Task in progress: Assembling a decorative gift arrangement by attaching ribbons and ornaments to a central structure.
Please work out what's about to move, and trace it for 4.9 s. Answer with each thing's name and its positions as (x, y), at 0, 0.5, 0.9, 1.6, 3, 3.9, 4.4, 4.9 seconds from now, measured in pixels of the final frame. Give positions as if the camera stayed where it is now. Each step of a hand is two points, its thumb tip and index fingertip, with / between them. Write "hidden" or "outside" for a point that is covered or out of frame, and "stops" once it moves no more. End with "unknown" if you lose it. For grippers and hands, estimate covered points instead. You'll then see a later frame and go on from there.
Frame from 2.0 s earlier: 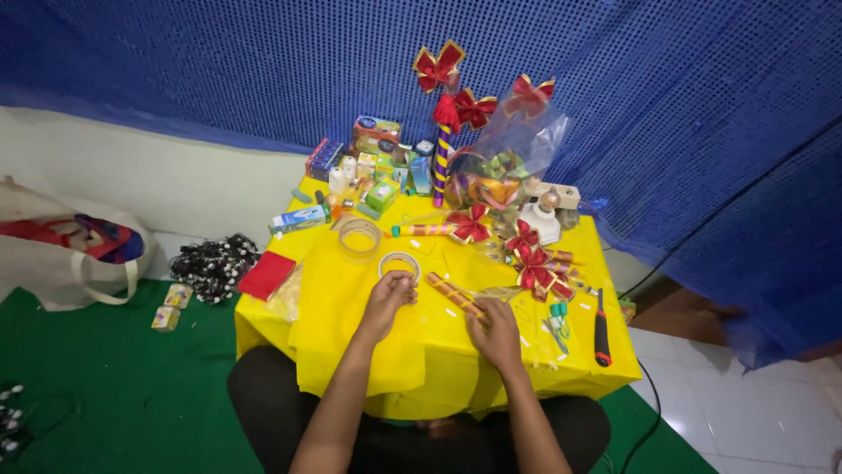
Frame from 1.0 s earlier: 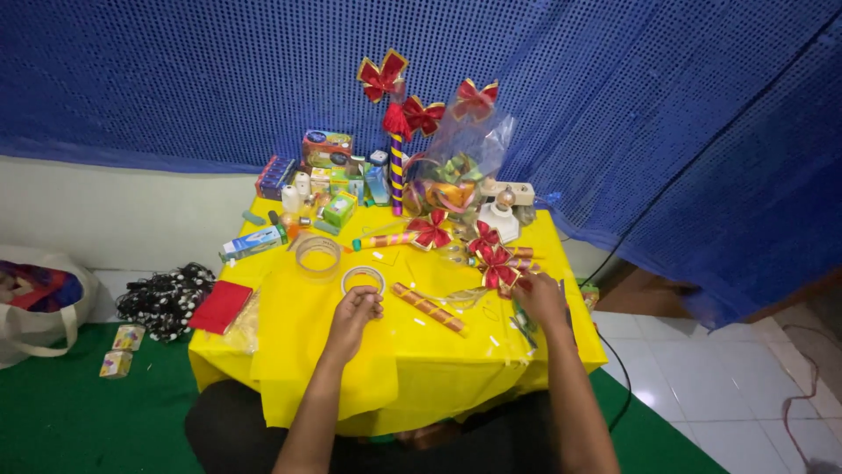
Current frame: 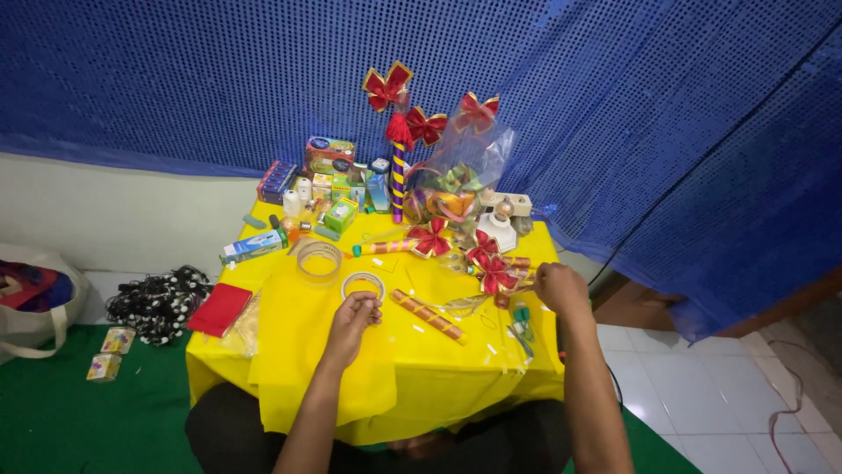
red bow with gold trim: (493, 274) (449, 290) (392, 316) (404, 318) (396, 330) (402, 323) stops
yellowish tape roll: (320, 261) (320, 261) (320, 261) (320, 261) (320, 261) (398, 319) (423, 338) (423, 342)
left hand: (370, 303)/(376, 296) (394, 321)/(395, 310) (390, 321)/(390, 304) (392, 324)/(388, 307) (351, 308)/(354, 297) (382, 339)/(387, 327) (398, 361)/(412, 340) (406, 356)/(409, 329)
right hand: (541, 284)/(542, 280) (476, 285)/(472, 283) (410, 326)/(409, 323) (423, 320)/(430, 300) (427, 318)/(426, 308) (430, 323)/(430, 313) (441, 356)/(443, 341) (434, 362)/(439, 350)

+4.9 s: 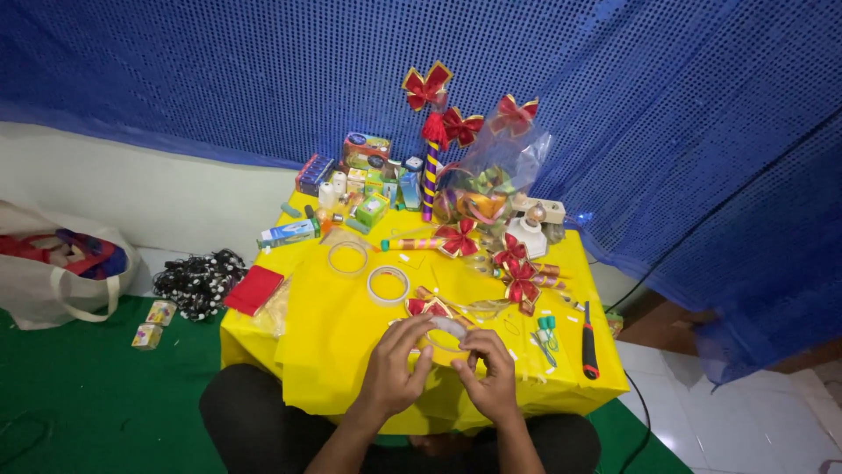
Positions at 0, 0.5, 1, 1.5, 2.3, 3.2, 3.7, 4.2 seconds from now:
left hand: (428, 351)/(433, 325) (426, 350)/(427, 325) (420, 343)/(419, 330) (422, 342)/(422, 334) (419, 340)/(425, 331) (417, 342)/(421, 332) (421, 347)/(420, 339) (421, 360)/(425, 339)
right hand: (455, 361)/(460, 349) (453, 358)/(462, 350) (442, 362)/(451, 356) (442, 364)/(452, 358) (446, 363)/(456, 356) (446, 362)/(456, 355) (449, 362)/(457, 355) (464, 362)/(471, 363)

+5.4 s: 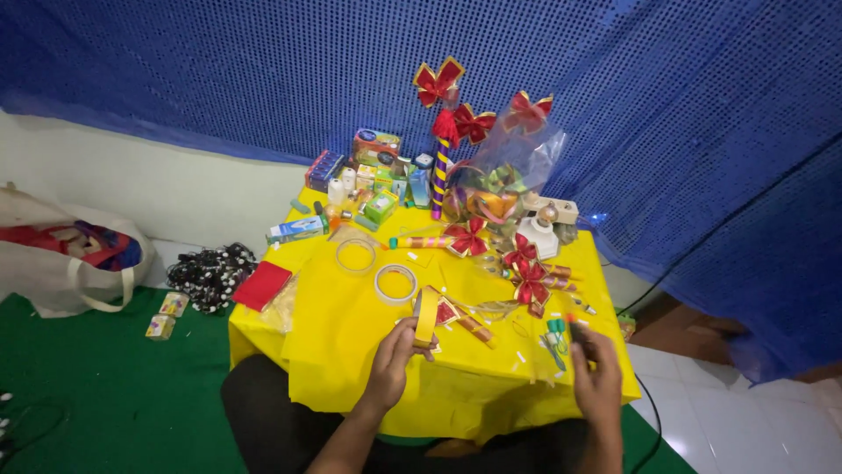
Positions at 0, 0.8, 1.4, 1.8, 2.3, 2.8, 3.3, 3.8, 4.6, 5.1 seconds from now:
yellowish tape roll: (425, 317) (431, 321) (429, 322) (430, 321) (429, 320) (427, 321) (415, 317) (343, 291) (346, 297) (346, 300)
knife with black and red handle: (579, 336) (474, 365) (474, 363) (477, 361) (471, 361) (467, 360) (487, 357) (593, 329) (599, 342) (596, 351)
left hand: (408, 332)/(427, 324) (422, 347)/(437, 336) (429, 351)/(437, 342) (431, 353)/(438, 340) (430, 352)/(437, 340) (429, 353)/(437, 342) (415, 344)/(423, 332) (367, 319)/(358, 302) (376, 323)/(370, 307) (435, 347)/(439, 340)
right hand: (574, 350)/(577, 330) (492, 384)/(489, 364) (491, 382)/(489, 361) (494, 381)/(490, 359) (487, 379)/(486, 358) (483, 379)/(479, 358) (492, 373)/(497, 356) (589, 347)/(602, 335) (590, 348)/(608, 347) (460, 366)/(457, 354)

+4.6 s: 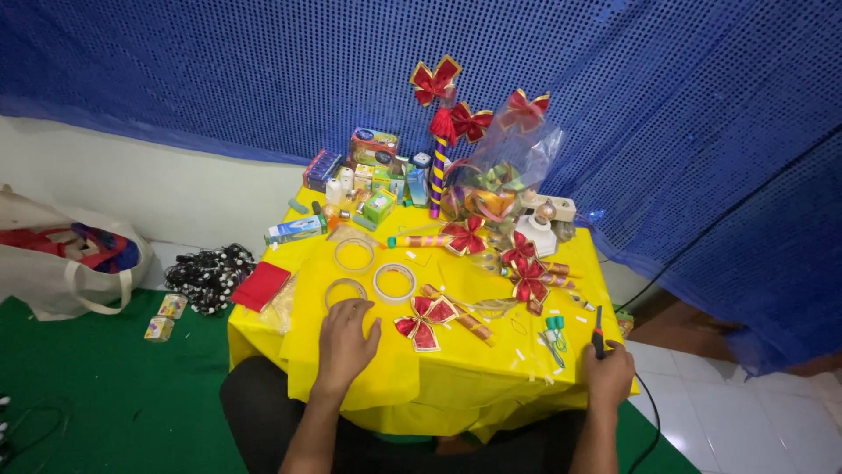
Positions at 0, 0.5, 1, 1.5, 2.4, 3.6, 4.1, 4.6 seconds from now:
red bow with gold trim: (424, 320) (424, 320) (424, 320) (425, 320) (433, 328) (435, 339) stops
left hand: (376, 323)/(370, 307) (435, 347)/(439, 339) (443, 354)/(445, 346) (417, 337)/(406, 318) (418, 337)/(421, 320) (424, 345)/(430, 330) stops
right hand: (589, 348)/(608, 346) (460, 366)/(456, 354) (452, 359)/(446, 353) (477, 346)/(472, 344) (453, 336)/(454, 329) (451, 338)/(450, 333) (449, 340)/(449, 334) (451, 349)/(453, 335)

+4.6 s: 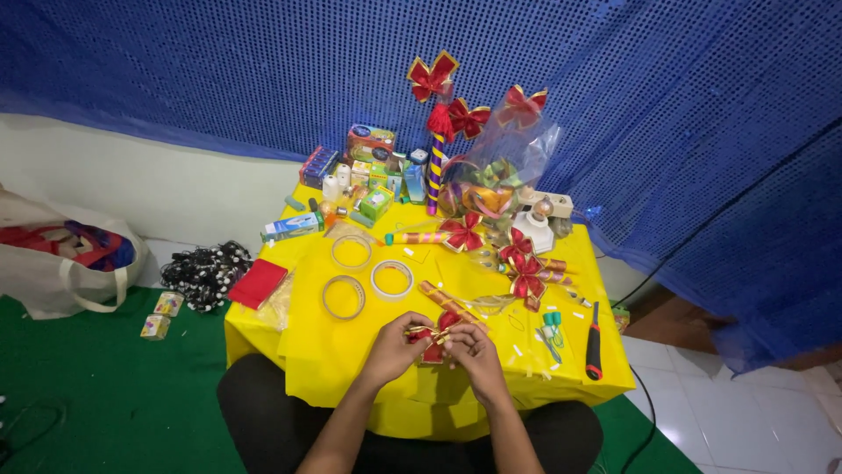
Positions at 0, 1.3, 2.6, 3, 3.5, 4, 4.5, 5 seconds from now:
orange tube with yellow spiral stripe: (454, 308) (456, 312) (435, 341) (436, 350) (432, 343) stops
red bow with gold trim: (435, 337) (516, 330) (500, 317) (466, 316) (452, 316) (449, 326) stops
left hand: (425, 342)/(431, 329) (425, 292)/(428, 284) (437, 307)/(443, 291) (422, 313)/(432, 302) (414, 315)/(415, 298) (415, 317)/(419, 301) stops
right hand: (448, 346)/(450, 332) (527, 338)/(532, 329) (509, 327)/(518, 325) (466, 333)/(475, 331) (449, 338)/(456, 331) (441, 342)/(445, 335) (435, 348)/(441, 335) (431, 352)/(447, 336)

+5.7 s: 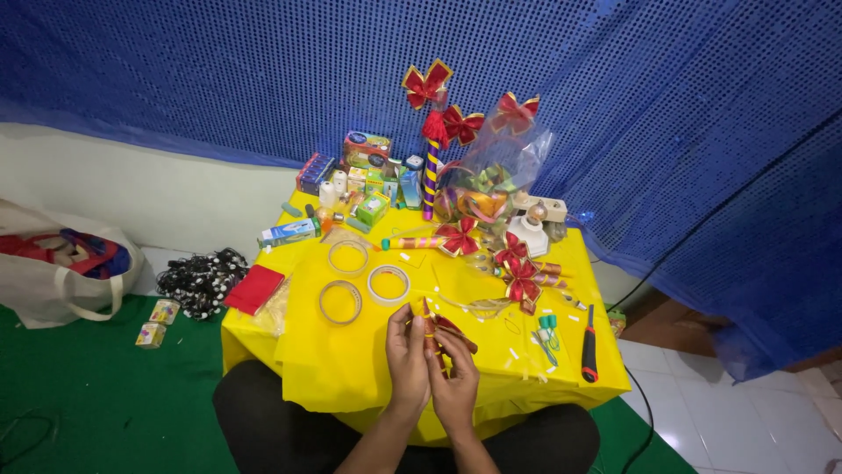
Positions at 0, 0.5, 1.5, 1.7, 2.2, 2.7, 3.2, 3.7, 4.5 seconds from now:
orange tube with yellow spiral stripe: (432, 345) (431, 343) (422, 313) (430, 311) (442, 303) (438, 304) (437, 307) stops
red bow with gold trim: (450, 332) (450, 330) (421, 290) (425, 296) (433, 299) (430, 300) stops
left hand: (418, 323)/(418, 307) (418, 320)/(418, 306) (393, 282)/(400, 275) (399, 291)/(407, 280) (412, 298)/(417, 282) (405, 293)/(415, 285) (424, 303)/(413, 289) (427, 303)/(413, 291) (404, 290)/(407, 292)
right hand: (427, 357)/(434, 336) (428, 355)/(434, 333) (429, 348)/(436, 325) (444, 342)/(448, 321) (458, 330)/(460, 311) (454, 331)/(457, 312) (456, 331)/(456, 316) (456, 331)/(455, 315) (456, 335)/(462, 306)

